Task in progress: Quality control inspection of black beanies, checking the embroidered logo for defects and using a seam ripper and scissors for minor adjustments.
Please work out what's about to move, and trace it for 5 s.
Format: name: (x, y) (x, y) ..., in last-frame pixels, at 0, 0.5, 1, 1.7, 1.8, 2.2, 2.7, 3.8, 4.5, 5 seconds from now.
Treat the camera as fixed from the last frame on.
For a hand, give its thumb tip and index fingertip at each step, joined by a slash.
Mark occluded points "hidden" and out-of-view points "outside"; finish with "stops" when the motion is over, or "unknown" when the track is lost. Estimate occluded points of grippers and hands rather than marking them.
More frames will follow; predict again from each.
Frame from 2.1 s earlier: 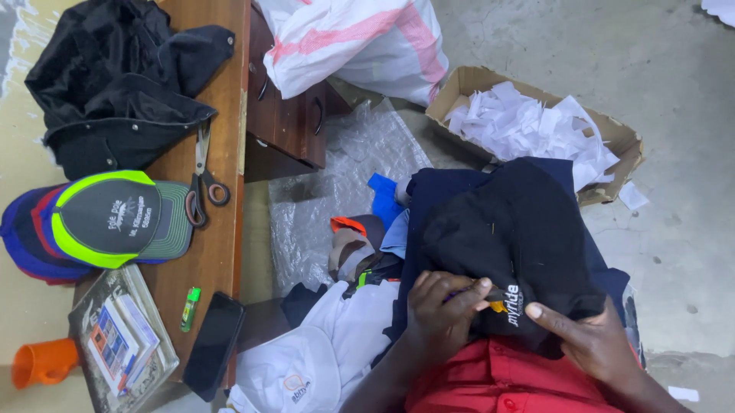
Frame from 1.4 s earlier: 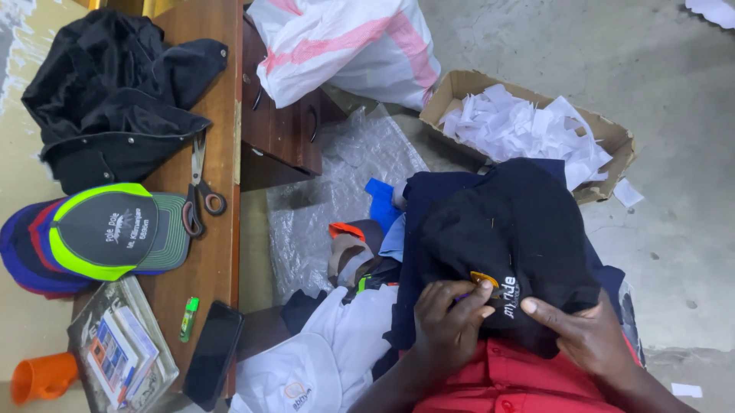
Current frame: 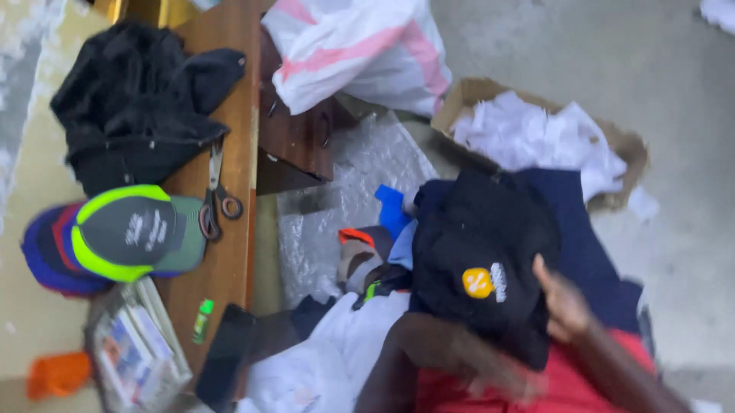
black bucket hat with orange logo: (486, 264) (505, 231) (509, 244) (506, 246) (502, 242) (504, 259) (508, 256) (520, 257) (493, 265) (515, 261)
purple thread snips: hidden hidden (484, 285) (466, 290) (464, 290) (452, 294) (466, 282) hidden hidden hidden
left hand: (460, 294)/(463, 292) (517, 336)/(546, 327) (485, 295)/(492, 280) (511, 301)/(515, 298) (513, 304)/(512, 306) (487, 292)/(482, 285) (494, 284)/(486, 285) (500, 304)/(512, 291) (490, 326)/(513, 318) (425, 266)/(411, 237)
right hand: (536, 264)/(511, 273) (558, 269)/(565, 239) (547, 257)/(533, 240) (535, 264)/(532, 255) (534, 264)/(532, 259) (539, 264)/(538, 246) (540, 269)/(538, 251) (552, 271)/(558, 239) (525, 303)/(519, 262) (535, 316)/(526, 287)

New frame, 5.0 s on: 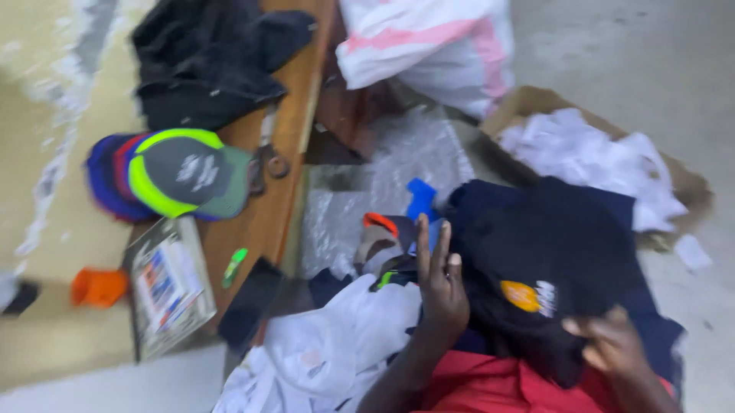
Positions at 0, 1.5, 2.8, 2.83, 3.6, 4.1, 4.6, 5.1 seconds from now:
black bucket hat with orange logo: (551, 273) (558, 293) (556, 294) (556, 294) (571, 291) (581, 261) (570, 283) (545, 285)
purple thread snips: hidden (516, 315) (517, 314) (518, 313) (491, 294) hidden hidden hidden
white embroidery backing paper: hidden hidden hidden hidden hidden (546, 283) (545, 301) (543, 313)
left hand: (464, 261)/(453, 231) (532, 326)/(535, 297) (525, 310)/(537, 299) (526, 310)/(538, 299) (514, 302)/(516, 269) (515, 295)/(535, 290) (521, 281)/(528, 279) (529, 283)/(534, 274)
right hand: (566, 332)/(560, 301) (610, 307)/(598, 280) (608, 319)/(601, 293) (610, 314)/(600, 288) (609, 306)/(605, 277) (501, 337)/(501, 328) (577, 276)/(583, 259) (546, 287)/(536, 290)

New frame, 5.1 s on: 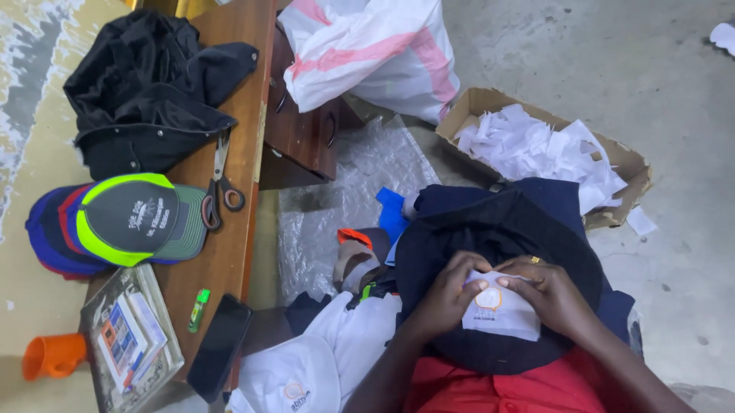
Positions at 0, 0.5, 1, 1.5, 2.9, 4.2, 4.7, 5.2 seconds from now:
black bucket hat with orange logo: (500, 278) (505, 263) (500, 278) (431, 282) (495, 276) (487, 254) (475, 251) (487, 252)
purple thread snips: hidden (471, 271) (463, 264) hidden (387, 279) (428, 271) (314, 299) (214, 324)
white embroidery backing paper: (501, 305) (500, 290) (513, 301) (440, 284) (545, 272) (517, 320) (495, 299) (497, 286)
left hand: (483, 279)/(487, 269) (485, 263)/(488, 266) (482, 259)/(485, 267) (404, 260)/(414, 259) (417, 259)/(408, 264) (452, 264)/(451, 270) (459, 278)/(463, 259) (221, 319)/(209, 324)
right hand: (501, 279)/(494, 283) (521, 263)/(511, 269) (544, 267)/(568, 297) (710, 267)/(708, 275) (551, 263)/(543, 263) (522, 283)/(503, 278) (504, 270)/(501, 269) unknown

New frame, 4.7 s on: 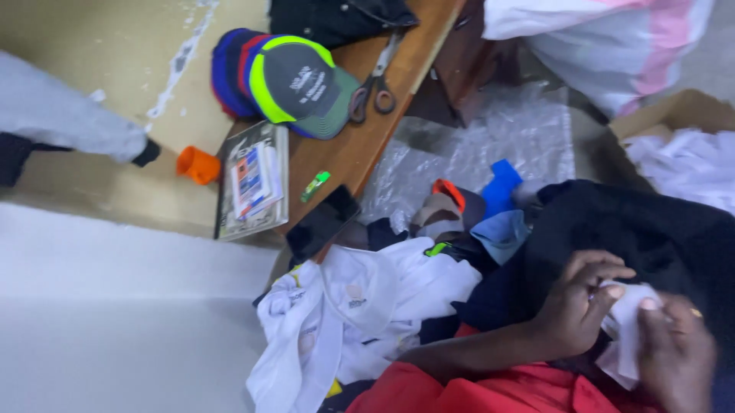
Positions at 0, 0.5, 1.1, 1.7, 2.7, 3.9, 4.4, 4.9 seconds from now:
black bucket hat with orange logo: (632, 270) (638, 277) (644, 284) (717, 273) (671, 304) (669, 309) (662, 282) (594, 292)
purple thread snips: (426, 229) (328, 206) (313, 217) stops
scissors with black and orange handles: (377, 75) (377, 75) (380, 75) (403, 87) (525, 301) (547, 282) (532, 259) (510, 246)
white embroidery backing paper: (626, 327) (628, 316) (631, 305) (734, 378) (605, 326) (609, 327) (609, 328) (655, 337)
left hand: (613, 286)/(627, 270) (335, 206)/(323, 204) (383, 93)/(369, 102) (397, 126)/(399, 134) (479, 331)/(472, 329) (500, 304)/(499, 311) (503, 269)/(491, 265) (483, 266)/(478, 258)

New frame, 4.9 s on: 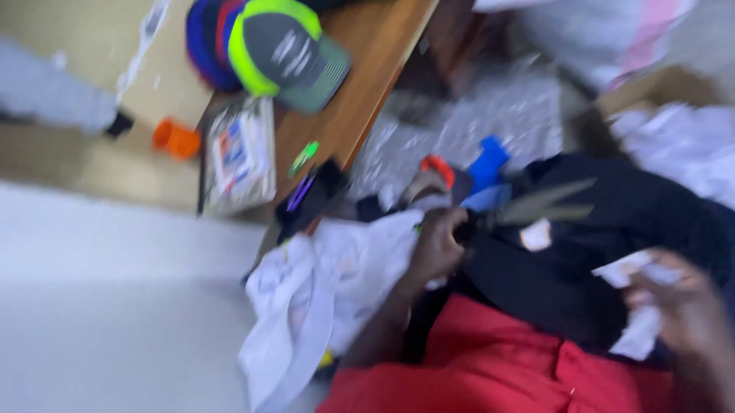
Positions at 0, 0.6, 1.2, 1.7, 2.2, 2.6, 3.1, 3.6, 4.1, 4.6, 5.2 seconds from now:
black bucket hat with orange logo: (586, 258) (307, 256) (289, 257) (324, 249) stops
black bucket hat with orange logo: (619, 260) (619, 260) (619, 260) (619, 260) (619, 260) (619, 260) (619, 260) (619, 260) (635, 271) (630, 255) (658, 287)
purple thread snips: (302, 192) (302, 192) (302, 192) (302, 192) (302, 192) (380, 201) (481, 214) (542, 240) (562, 219) (536, 238) (559, 270)
scissors with black and orange handles: (505, 215) (218, 249) (208, 274) (370, 93) (356, 78) (360, 87) stops
white embroidery backing paper: (637, 301) (669, 268) (668, 288) (598, 305) (626, 301) (633, 299) outside hidden hidden hidden hidden
left hand: (477, 235)/(472, 227) (244, 252)/(230, 271) (258, 212)/(252, 219) (362, 119)/(340, 111) (346, 109)/(340, 122) (313, 173)/(314, 174) (481, 195)/(487, 187) (555, 233)/(564, 228) (582, 226)/(574, 227) (554, 233)/(560, 221) (580, 264)/(578, 252)
right hand: (626, 271)/(631, 263) (261, 250)/(255, 258) (662, 249)/(667, 251) (582, 268)/(583, 264) (619, 268)/(622, 266) (624, 264)/(626, 264) outside outside (687, 297)/(721, 291) (673, 305)/(660, 297) (635, 316)/(641, 306)

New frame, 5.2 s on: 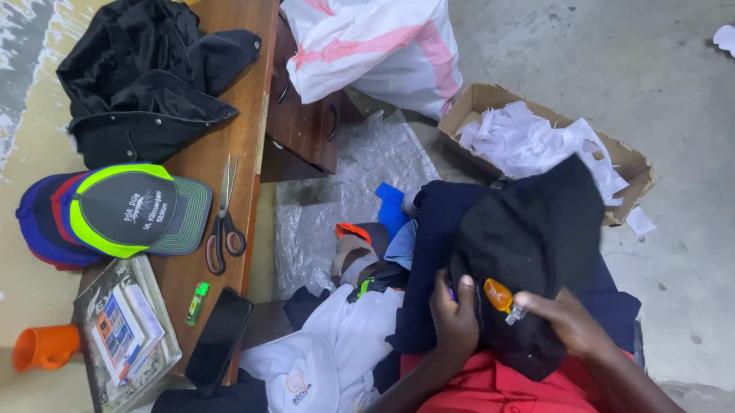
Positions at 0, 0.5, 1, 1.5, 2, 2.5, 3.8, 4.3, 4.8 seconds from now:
black bucket hat with orange logo: (525, 264) (527, 267) (533, 270) (528, 271) (522, 279) (518, 283) (515, 287) stops
purple thread snips: (450, 290) (476, 298) (475, 298) (483, 303) (487, 310) (488, 314) stops
left hand: (463, 276)/(459, 265) (489, 313)/(489, 285) (482, 312)/(492, 289) (482, 312)/(495, 296) (486, 320)/(500, 302) (484, 324)/(498, 305) (481, 328)/(497, 310) (478, 319)/(495, 311) (481, 325)/(496, 314)
right hand: (528, 293)/(531, 280) (532, 290)/(519, 287) (534, 294)/(515, 290) (536, 297)/(521, 298) (535, 302)/(518, 305) (535, 307)/(521, 309) (533, 312)/(519, 314) (541, 322)/(529, 314) (531, 315)/(517, 316)

